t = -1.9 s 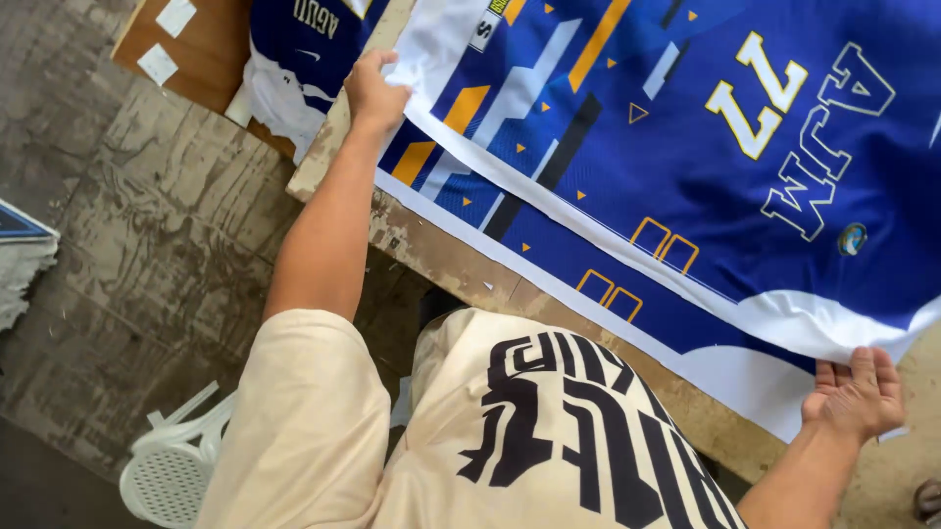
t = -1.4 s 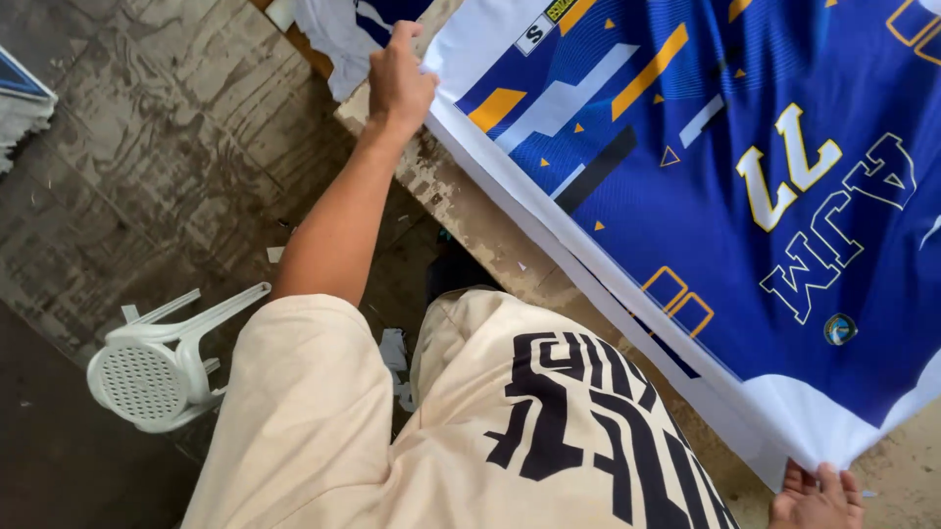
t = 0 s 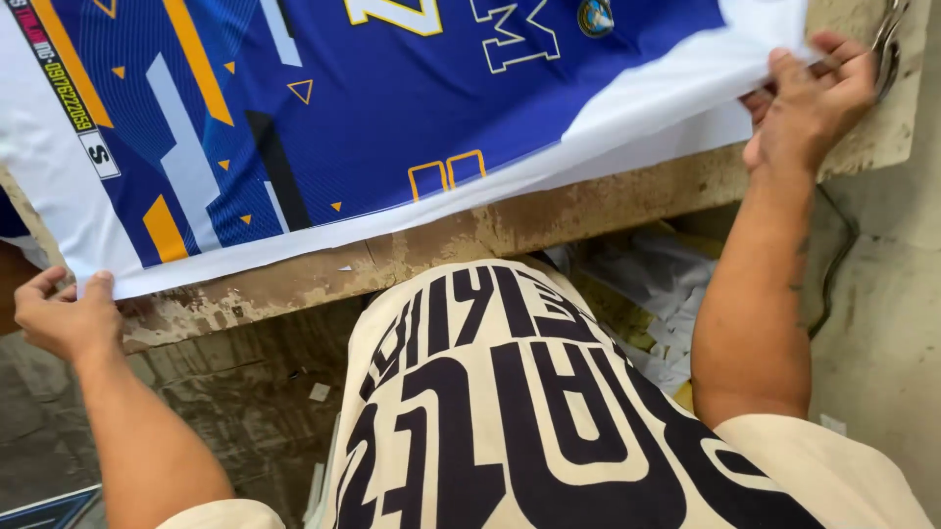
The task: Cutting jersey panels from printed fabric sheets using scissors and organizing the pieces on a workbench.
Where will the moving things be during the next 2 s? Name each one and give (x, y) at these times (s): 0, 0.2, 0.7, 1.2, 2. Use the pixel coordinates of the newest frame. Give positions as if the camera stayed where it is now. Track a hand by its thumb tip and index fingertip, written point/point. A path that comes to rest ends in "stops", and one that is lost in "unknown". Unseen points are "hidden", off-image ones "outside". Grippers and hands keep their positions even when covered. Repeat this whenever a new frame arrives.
blue AJM 77 printed fabric sheet with white border: (368, 88) (364, 70) (362, 71) outside outside
left hand: (101, 268)/(59, 271) (98, 273)/(56, 275) (94, 276)/(55, 275) outside outside
right hand: (779, 55)/(816, 42) (763, 101)/(794, 94) (708, 147)/(725, 142) (710, 128)/(720, 132) (701, 123)/(722, 130)

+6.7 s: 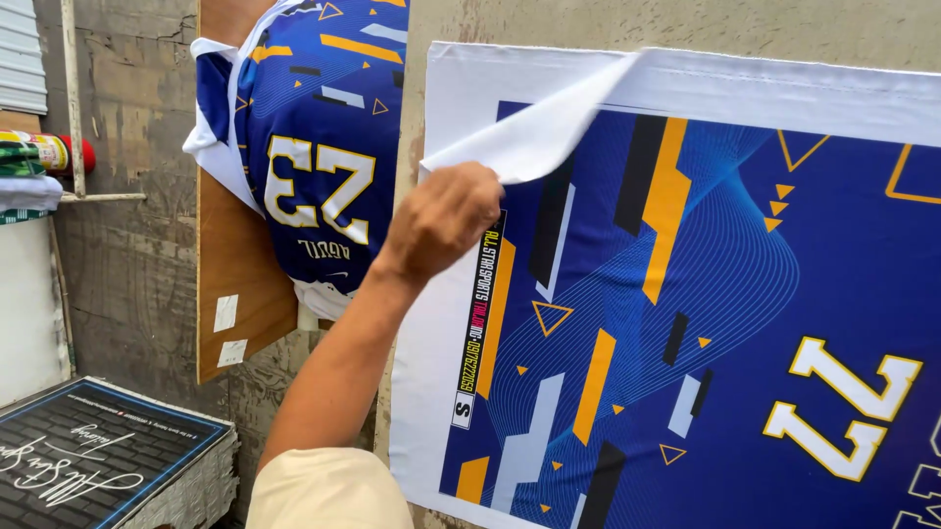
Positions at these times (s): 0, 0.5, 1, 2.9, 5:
blue AJM 77 printed fabric sheet with white border: (720, 323) (720, 311) (743, 333) outside outside
left hand: (498, 194)/(500, 191) (436, 33)/(439, 11) (543, 143)/(517, 62) outside outside

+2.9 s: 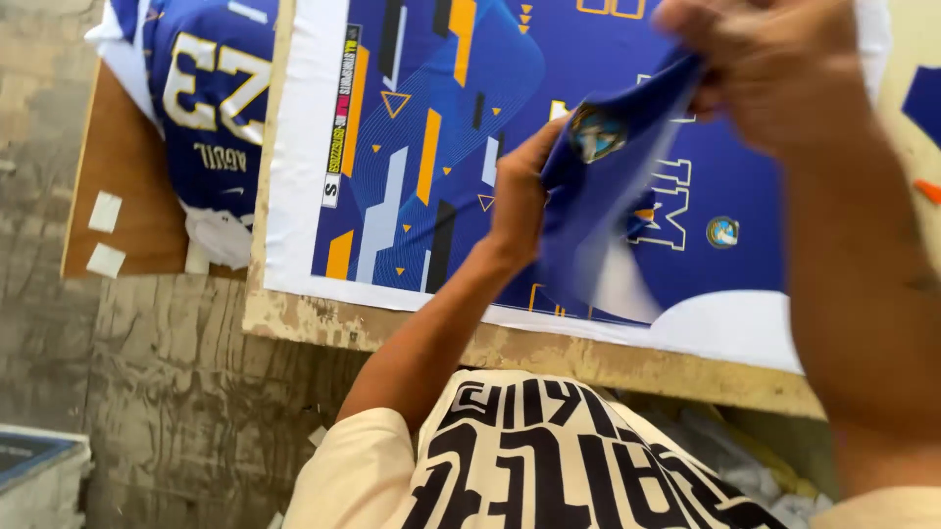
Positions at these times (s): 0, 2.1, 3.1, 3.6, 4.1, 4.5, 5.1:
cut blue AJM 14 jersey front panel: (610, 191) (701, 129) (633, 179) (599, 114) (582, 82) (561, 109) (548, 159)
left hand: (566, 135)/(586, 115) (622, 94)/(649, 95) (817, 96)/outside unknown

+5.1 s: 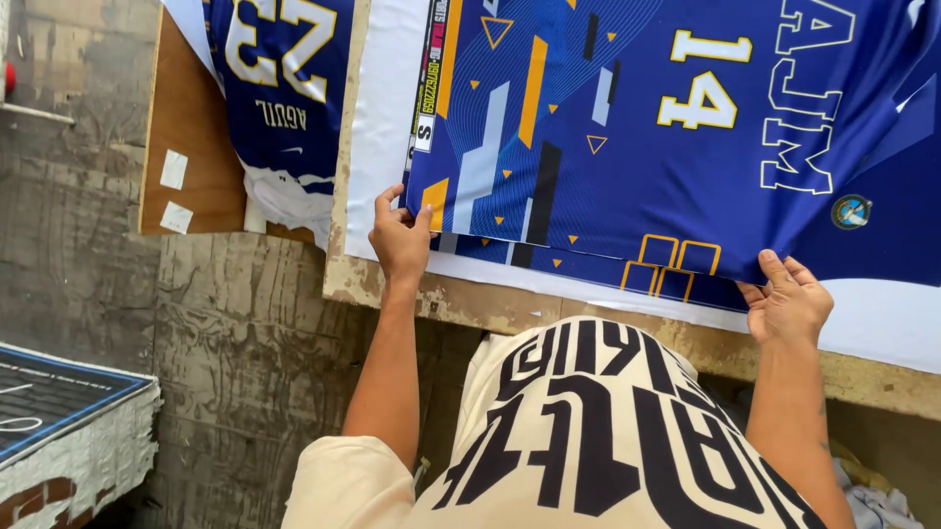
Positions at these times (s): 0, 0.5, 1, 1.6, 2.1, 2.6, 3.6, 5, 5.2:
cut blue AJM 14 jersey front panel: (662, 110) (651, 145) (641, 145) (639, 185) (641, 156) (652, 130) (675, 115) (629, 156) (628, 154)
left hand: (427, 206)/(403, 188) (419, 231)/(394, 215) (414, 231)/(393, 219) (401, 229)/(382, 216) (392, 146)/(390, 151) (424, 106)/(412, 116) outside (627, 257)/(639, 235) (619, 266)/(635, 238)
right hand: (763, 252)/(786, 258) (749, 281)/(768, 294) (744, 281)/(760, 294) (740, 286)/(749, 299) (732, 284)/(740, 299) (733, 290)/(741, 306) (747, 255)/(764, 280) (770, 226)/(786, 248) (770, 227)/(785, 250)

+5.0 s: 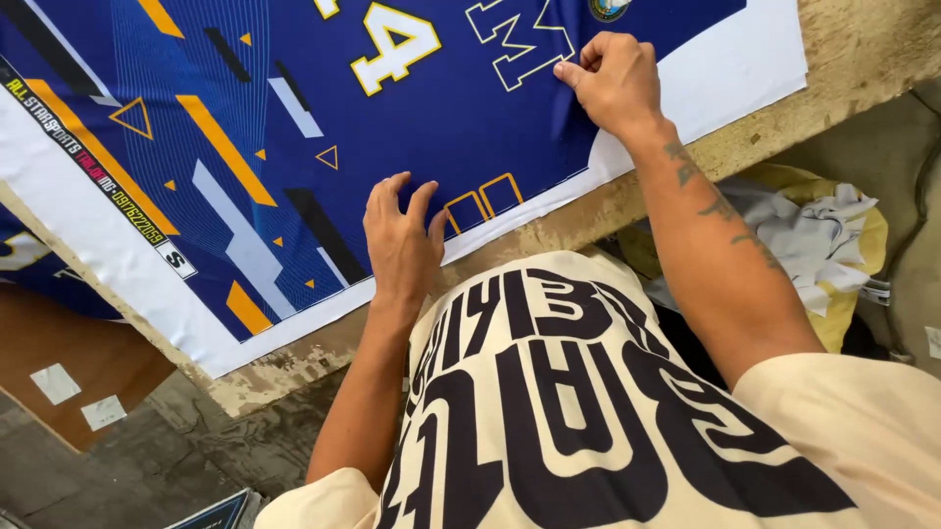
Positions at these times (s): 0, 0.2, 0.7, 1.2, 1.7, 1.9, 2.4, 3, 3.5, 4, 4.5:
cut blue AJM 14 jersey front panel: (375, 96) (374, 93) (377, 45) (371, 41) (371, 19) (382, 13) (387, 19) (387, 19) outside (406, 43) (406, 43)
left hand: (439, 207)/(429, 182) (442, 215)/(431, 185) outside outside (546, 143)/(540, 101) (558, 172)/(558, 130) (565, 161)/(562, 132) (578, 144)/(568, 130) (578, 146)/(566, 131) (580, 145)/(565, 130) (586, 148)/(565, 128)
right hand: (556, 61)/(584, 73) (556, 62)/(584, 75) outside outside outside outside outside outside outside outside outside

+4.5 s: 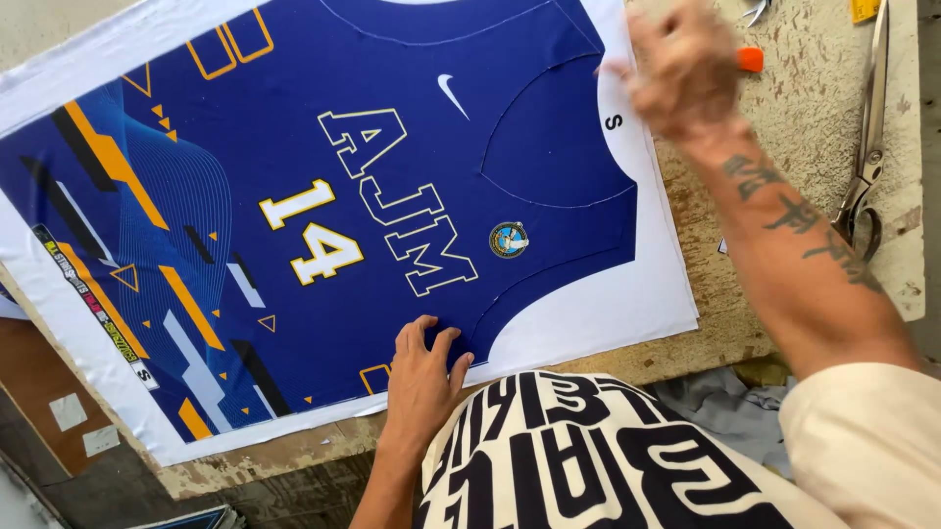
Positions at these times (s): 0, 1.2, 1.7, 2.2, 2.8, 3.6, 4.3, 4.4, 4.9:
large metal tailor scissors: (866, 169) hidden hidden hidden (868, 201) (869, 120) (820, 145) (808, 148) (740, 155)
left hand: (469, 356)/(456, 333) (490, 403)/(486, 371) (397, 382)/(353, 377) (289, 386)/(224, 401) (678, 33)/(587, 4) (675, 272)/(628, 262) (667, 280)/(626, 264) (667, 280)/(625, 265) (660, 286)/(622, 266)

